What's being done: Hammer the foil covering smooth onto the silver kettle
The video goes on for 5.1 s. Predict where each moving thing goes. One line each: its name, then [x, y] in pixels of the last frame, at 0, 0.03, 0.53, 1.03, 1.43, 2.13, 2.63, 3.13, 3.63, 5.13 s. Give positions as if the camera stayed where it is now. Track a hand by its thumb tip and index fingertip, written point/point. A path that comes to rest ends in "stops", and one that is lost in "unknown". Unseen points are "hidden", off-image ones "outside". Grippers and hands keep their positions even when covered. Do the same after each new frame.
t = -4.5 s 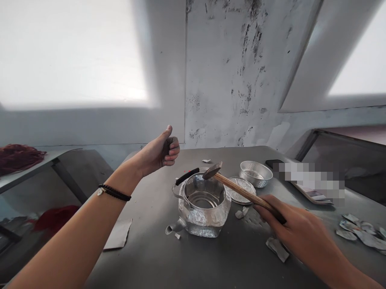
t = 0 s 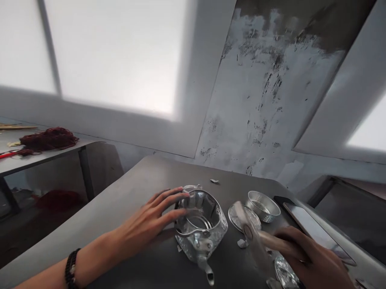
foil-covered silver kettle: [200, 226] [199, 225] [200, 226] [206, 200] [206, 203] [209, 203] stops
wooden-handled hammer: [268, 240] [270, 246] [282, 283] [266, 226] [256, 214] [263, 213] [274, 212] [273, 210] [265, 215] [275, 216]
left hand: [179, 226]/[191, 214] [177, 224]/[189, 214] [198, 223]/[205, 209] [219, 174]/[211, 182] [218, 175]/[212, 182] [220, 177]/[218, 183] [223, 180]/[221, 183] stops
right hand: [275, 242]/[273, 236] [276, 243]/[272, 235] [268, 254]/[261, 241] [267, 239]/[263, 227] [267, 236]/[264, 236] [274, 237]/[267, 228] [278, 238]/[278, 244] [282, 234]/[282, 242] [278, 236]/[285, 249] [287, 234]/[304, 254]

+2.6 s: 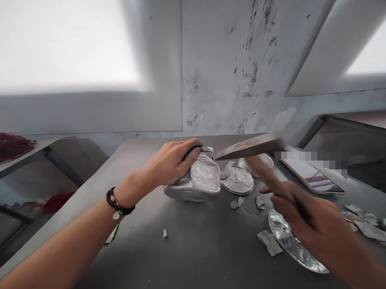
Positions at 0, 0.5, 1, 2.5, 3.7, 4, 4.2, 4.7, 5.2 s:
foil-covered silver kettle: [195, 177] [194, 178] [195, 177] [195, 177] [194, 178] [194, 178] [195, 177] [190, 176] [190, 185]
wooden-handled hammer: [264, 172] [263, 170] [254, 176] [265, 175] [259, 173] [248, 182] [254, 179] [276, 159] [251, 177]
left hand: [200, 150]/[201, 154] [201, 150]/[201, 153] [201, 151]/[201, 153] [201, 152]/[201, 153] [202, 154]/[203, 154] [202, 155]/[203, 155] [202, 155]/[204, 155] [197, 145]/[192, 154] [205, 166]/[202, 155]
right hand: [269, 201]/[269, 204] [274, 196]/[273, 201] [269, 198]/[276, 206] [280, 195]/[298, 207] [273, 191]/[289, 207] [267, 197]/[278, 209] [268, 195]/[278, 208] [283, 178]/[279, 180] [268, 188]/[275, 185]

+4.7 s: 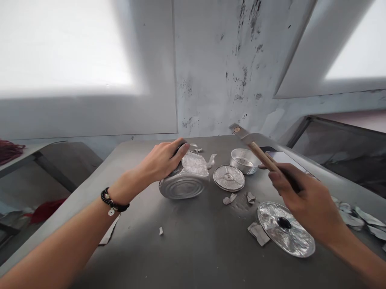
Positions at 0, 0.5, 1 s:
foil-covered silver kettle: [185, 175] [184, 183] [183, 155]
wooden-handled hammer: [262, 157] [240, 174] [242, 168]
left hand: [190, 146]/[186, 154] [197, 164]/[195, 155] [181, 171]/[197, 168]
right hand: [267, 174]/[266, 176] [255, 183]/[262, 181] [252, 183]/[256, 179]

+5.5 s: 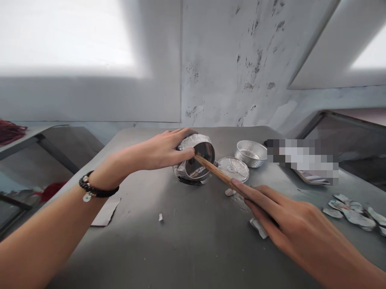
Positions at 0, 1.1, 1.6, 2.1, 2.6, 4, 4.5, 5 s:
right hand: [256, 204]/[232, 179] [259, 205]/[231, 182] [248, 200]/[227, 180] [256, 195]/[239, 179] [258, 199]/[232, 177] unknown

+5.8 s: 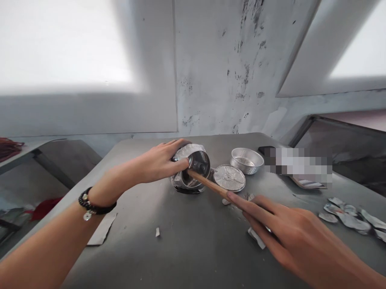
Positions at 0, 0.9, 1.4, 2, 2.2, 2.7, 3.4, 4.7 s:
foil-covered silver kettle: [191, 168] [193, 171] [193, 171] [192, 172] [192, 171] [193, 171] [181, 172] [184, 175]
wooden-handled hammer: hidden [218, 189] [219, 187] [219, 186] [219, 187] [219, 187] [210, 189] [212, 195]
left hand: [193, 160]/[191, 143] [194, 165]/[194, 146] [193, 165]/[194, 145] [193, 165]/[193, 145] [193, 166]/[193, 146] [195, 165]/[193, 145] [185, 162]/[186, 147] [186, 165]/[192, 150]

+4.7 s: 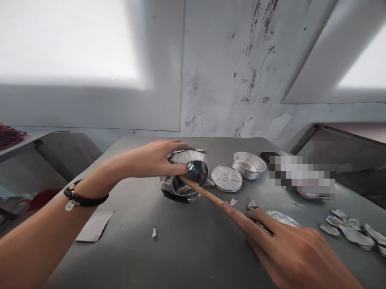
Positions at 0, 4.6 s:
foil-covered silver kettle: [185, 175] [174, 173]
wooden-handled hammer: [212, 198] [212, 190]
left hand: [188, 166]/[194, 150] [179, 161]/[180, 146]
right hand: [267, 231]/[229, 208] [256, 227]/[232, 204]

